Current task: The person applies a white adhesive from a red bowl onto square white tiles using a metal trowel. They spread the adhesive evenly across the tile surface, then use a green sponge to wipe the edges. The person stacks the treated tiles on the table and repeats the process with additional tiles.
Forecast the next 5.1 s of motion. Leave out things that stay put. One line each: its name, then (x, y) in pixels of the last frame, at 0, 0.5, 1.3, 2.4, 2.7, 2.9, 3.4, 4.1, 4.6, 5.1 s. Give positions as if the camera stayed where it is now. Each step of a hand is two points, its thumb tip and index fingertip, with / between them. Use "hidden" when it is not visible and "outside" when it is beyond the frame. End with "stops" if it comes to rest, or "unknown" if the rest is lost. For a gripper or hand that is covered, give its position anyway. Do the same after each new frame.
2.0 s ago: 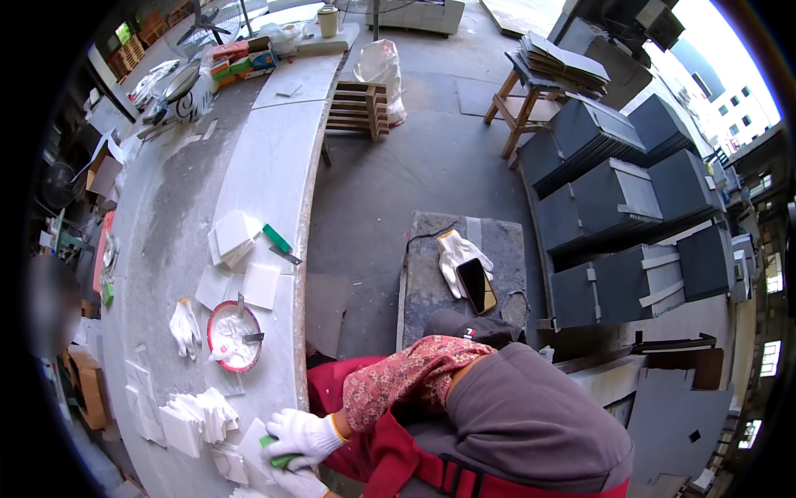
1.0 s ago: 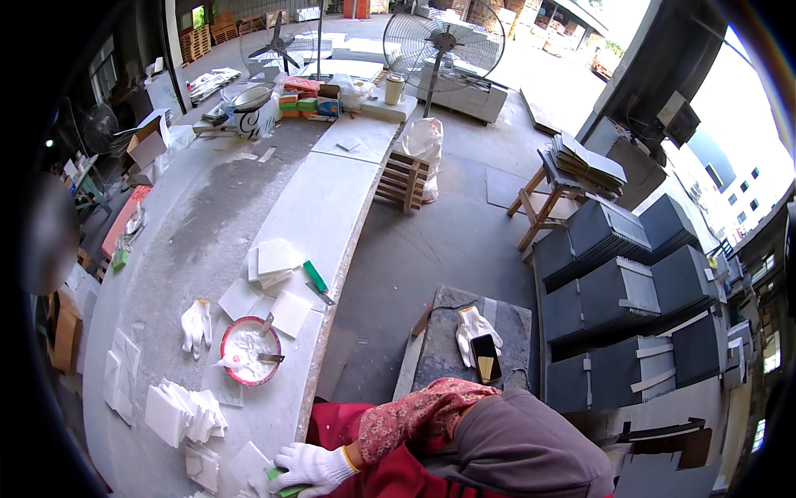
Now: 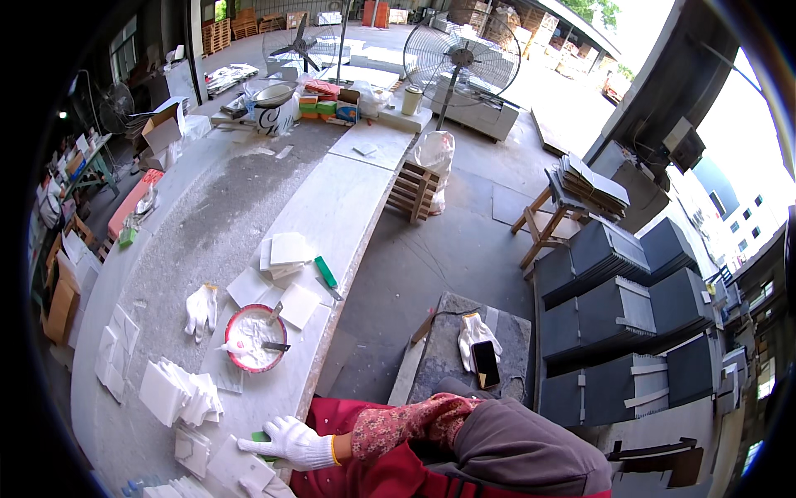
green sponge: (264, 444) (312, 444) (291, 287) (298, 289) stops
white square tile with grey marks: (234, 466) (249, 451) (164, 392) (154, 405) stops
small stack of white tiles: hidden (177, 481) (177, 481) (179, 449) (176, 435) (171, 433) (233, 412) (272, 399) (279, 412) (273, 419)
left hand: (242, 468)/(247, 450) (254, 466)/(249, 452) (152, 389)/(155, 380) outside outside outside outside (280, 443)/(232, 443) (284, 439)/(245, 444) (282, 439)/(237, 444)
right hand: (277, 461)/(239, 441) (324, 457)/(289, 438) (299, 281)/(299, 261) outside/(175, 493) (159, 492)/(167, 488) (159, 489)/(171, 493) (233, 464)/(235, 472) (280, 441)/(250, 410) (286, 439)/(249, 394) (283, 440)/(249, 404)

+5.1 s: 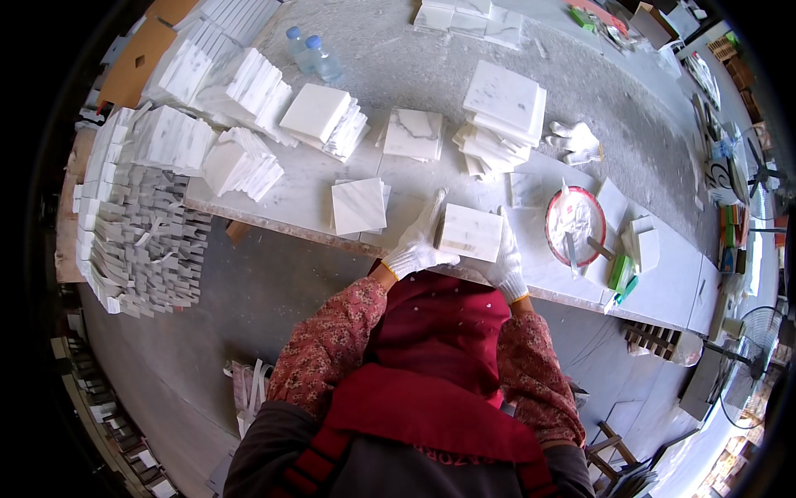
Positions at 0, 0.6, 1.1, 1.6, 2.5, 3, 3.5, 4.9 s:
green sponge: (621, 271) (621, 271) (621, 271) (621, 271) (621, 271) (621, 271) (621, 271) (594, 266)
plain white square tile: hidden hidden hidden (472, 241) (483, 103) (510, 100) stops
white square tile with tan vein: hidden hidden hidden hidden (469, 239) (469, 239) (459, 240) (474, 300)
left hand: (458, 252)/(439, 195) (464, 250)/(455, 227) (443, 235)/(434, 219) (401, 230)/(402, 214) (445, 101)/(448, 103) (464, 113)/(446, 87) (432, 238)/(434, 233) (450, 303)/(453, 300)
right hand: (461, 257)/(495, 212) (470, 252)/(477, 230) (479, 237)/(513, 215) (460, 286)/(471, 261) (493, 292)/(503, 274) (479, 291)/(496, 267) (448, 296)/(469, 271) (586, 281)/(600, 245)

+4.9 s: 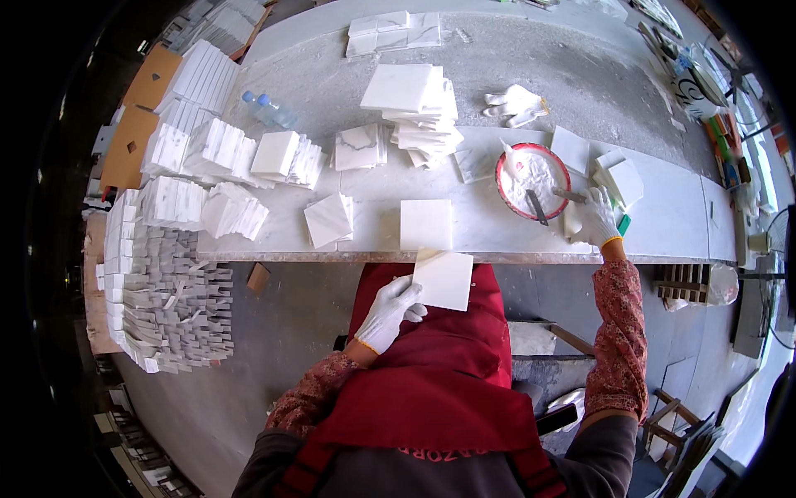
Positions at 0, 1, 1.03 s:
left hand: (418, 285)/(426, 285) (447, 298)/(451, 280) (448, 299)/(452, 281)
right hand: (574, 239)/(578, 199) (554, 238)/(538, 197) (558, 242)/(541, 200)

